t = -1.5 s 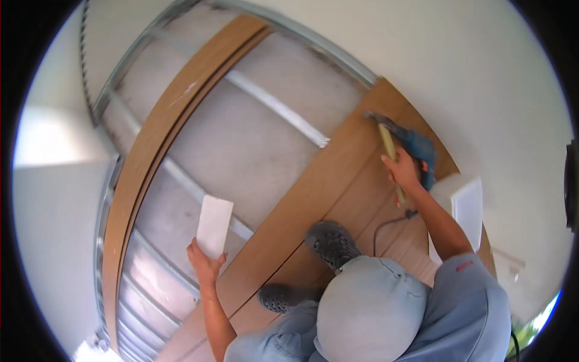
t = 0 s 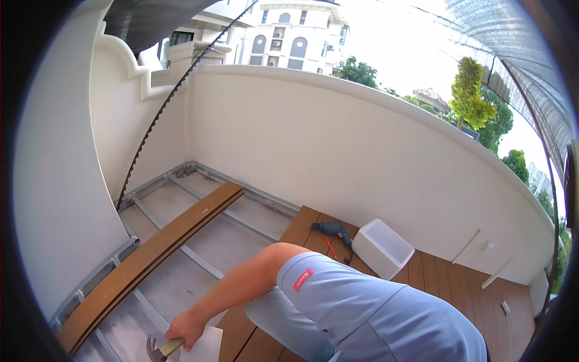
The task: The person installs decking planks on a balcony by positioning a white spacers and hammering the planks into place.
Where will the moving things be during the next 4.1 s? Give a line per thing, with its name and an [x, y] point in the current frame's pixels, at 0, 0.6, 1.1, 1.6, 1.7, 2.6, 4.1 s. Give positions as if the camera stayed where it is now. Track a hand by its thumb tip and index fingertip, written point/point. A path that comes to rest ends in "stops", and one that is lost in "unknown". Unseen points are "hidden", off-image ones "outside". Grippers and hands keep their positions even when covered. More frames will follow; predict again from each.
claw hammer with yellowish handle: [169, 348] [148, 350] hidden hidden hidden hidden hidden
white rectangular spacer block: [204, 347] [186, 358] outside hidden hidden outside hidden
right hand: [190, 350]/[178, 339] outside/[162, 343] unknown

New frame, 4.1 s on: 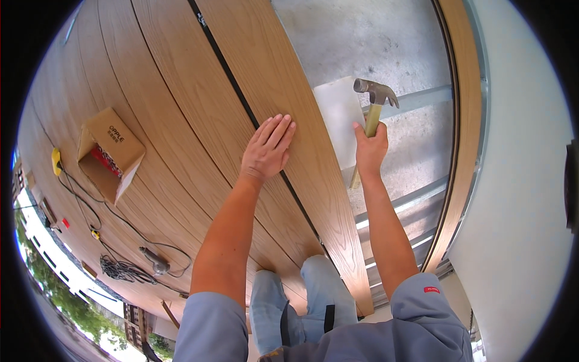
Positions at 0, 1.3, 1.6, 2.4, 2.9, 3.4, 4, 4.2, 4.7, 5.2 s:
claw hammer with yellowish handle: [374, 116] [412, 129] [399, 123] [389, 122] [365, 94] outside [263, 5] [265, 8] [258, 18] [257, 27]
white rectangular spacer block: [340, 119] [347, 119] [345, 118] [343, 120] [339, 120] [249, 17] [245, 14] [246, 13] [243, 14] [243, 21]
left hand: [283, 147]/[294, 123] [341, 151]/[347, 135] [338, 151]/[344, 134] [332, 157]/[338, 138] [330, 149]/[335, 132] [330, 156]/[332, 140] [334, 167]/[337, 154] [245, 104]/[250, 90] outside outside
right hand: [356, 125]/[367, 124] [415, 142]/[418, 140] [403, 134]/[404, 135] [391, 136]/[391, 134] [350, 102]/[358, 100] outside [247, 16]/[267, 3] [252, 19]/[273, 4] [246, 27]/[265, 19] [246, 34]/[265, 26]

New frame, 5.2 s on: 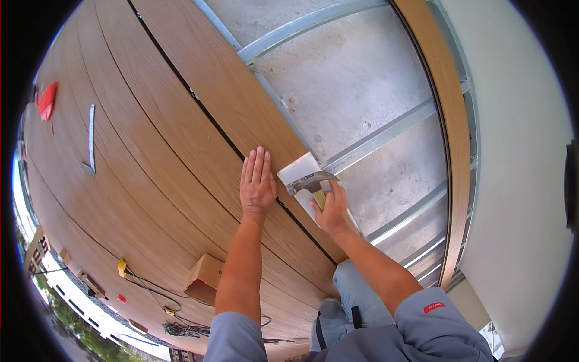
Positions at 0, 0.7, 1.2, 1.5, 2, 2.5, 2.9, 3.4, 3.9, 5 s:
claw hammer with yellowish handle: [318, 195] [323, 194] [354, 160] [375, 139] [361, 146] [429, 133] [402, 147] [426, 130] [436, 135] [365, 149]
white rectangular spacer block: [304, 186] [310, 186] [326, 169] [345, 152] [334, 149] [336, 156] [337, 157] [334, 158] [340, 157] [337, 152]
left hand: [267, 172]/[266, 152] [270, 172]/[269, 153] [271, 172]/[267, 150] [272, 164]/[268, 143] [306, 188]/[316, 175] [335, 192]/[340, 175] [337, 197]/[342, 179] [335, 199]/[336, 179] [339, 199]/[338, 181] [335, 195]/[336, 181]
right hand: [311, 202]/[324, 194] [314, 201]/[326, 191] [339, 169]/[349, 160] [359, 148]/[368, 141] [345, 153]/[354, 139] [416, 136]/[422, 139] [405, 158]/[406, 154] [420, 138]/[423, 136] [426, 137]/[426, 136] [353, 153]/[360, 150]

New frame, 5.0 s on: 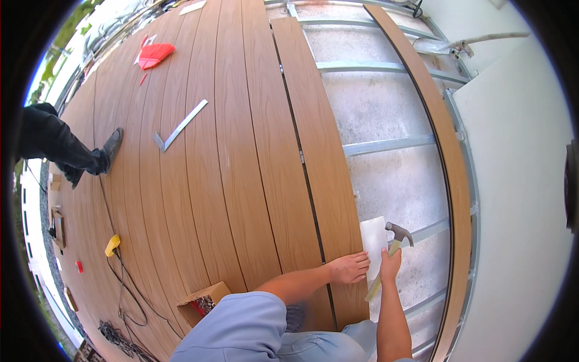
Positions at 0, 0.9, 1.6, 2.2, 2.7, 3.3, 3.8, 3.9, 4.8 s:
claw hammer with yellowish handle: [394, 249] [407, 184] [342, 79] [365, 70] [383, 70] [368, 86] [379, 76] [386, 72] [393, 121]
white rectangular spacer block: [375, 245] [382, 183] [326, 77] [327, 69] [332, 70] [331, 71] [331, 72] [333, 71] [366, 120]
left hand: [364, 276]/[369, 266] [338, 142]/[336, 126] [334, 139]/[332, 121] [328, 85]/[327, 75] [332, 88]/[330, 79] [331, 89]/[329, 79] [328, 90]/[328, 79] [329, 89]/[330, 79] [322, 77]/[323, 66]
right hand: [384, 250]/[390, 249] [394, 183]/[399, 185] [334, 79]/[338, 79] [358, 70]/[363, 74] [380, 75]/[383, 75] [379, 80]/[380, 81] [374, 82]/[376, 82] [369, 83]/[372, 83] [380, 124]/[385, 124]

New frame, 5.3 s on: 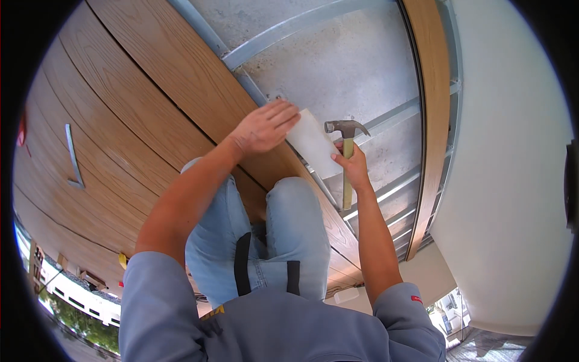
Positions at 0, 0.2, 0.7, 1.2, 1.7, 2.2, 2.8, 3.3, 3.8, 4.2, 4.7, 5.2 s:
claw hammer with yellowish handle: [348, 149] [344, 154] [339, 160] [341, 152] [363, 152] [368, 149] [431, 139] [413, 145] [361, 158] [361, 154] [348, 144] [343, 135]
left hand: [282, 127]/[296, 112] [298, 168]/[314, 158] [291, 169]/[311, 164] [295, 170]/[312, 161] [293, 169]/[312, 161] [300, 181]/[314, 166] [301, 183]/[314, 164] [302, 182]/[315, 164] [302, 184]/[315, 166] [300, 181]/[313, 163] [299, 181]/[310, 168] [301, 173]/[314, 163]
right hand: [334, 154]/[337, 145] [331, 159]/[334, 150] [329, 165]/[337, 155] [327, 160]/[335, 152] [351, 154]/[357, 156] [366, 156]/[374, 154] [403, 140]/[404, 140] [398, 142]/[399, 140] [375, 154]/[374, 151] [370, 152]/[370, 149] [337, 147]/[343, 144] [328, 137]/[339, 134]

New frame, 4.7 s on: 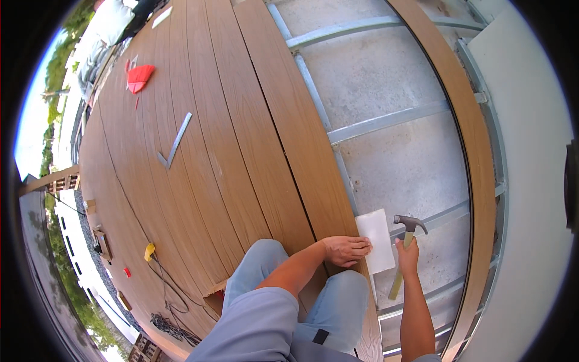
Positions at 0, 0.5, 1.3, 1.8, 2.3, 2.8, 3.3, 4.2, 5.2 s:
claw hammer with yellowish handle: [407, 241] [404, 232] [421, 304] outside outside outside [410, 352] [410, 317] [422, 316]
white rectangular spacer block: [375, 241] [380, 236] [397, 294] outside outside outside [392, 346] [390, 313] [389, 314]
left hand: [355, 262]/[369, 252] [360, 254]/[374, 248] [368, 241]/[377, 231] [362, 247]/[377, 228] [341, 245]/[370, 226] [337, 246]/[372, 228] [336, 248]/[374, 234] [372, 326]/[383, 321] [370, 327]/[382, 322]
right hand: [396, 241]/[403, 241] [392, 231]/[401, 232] [410, 300]/[414, 301] outside outside outside [402, 349]/[407, 349] [404, 317]/[407, 315] [425, 320]/[424, 316]

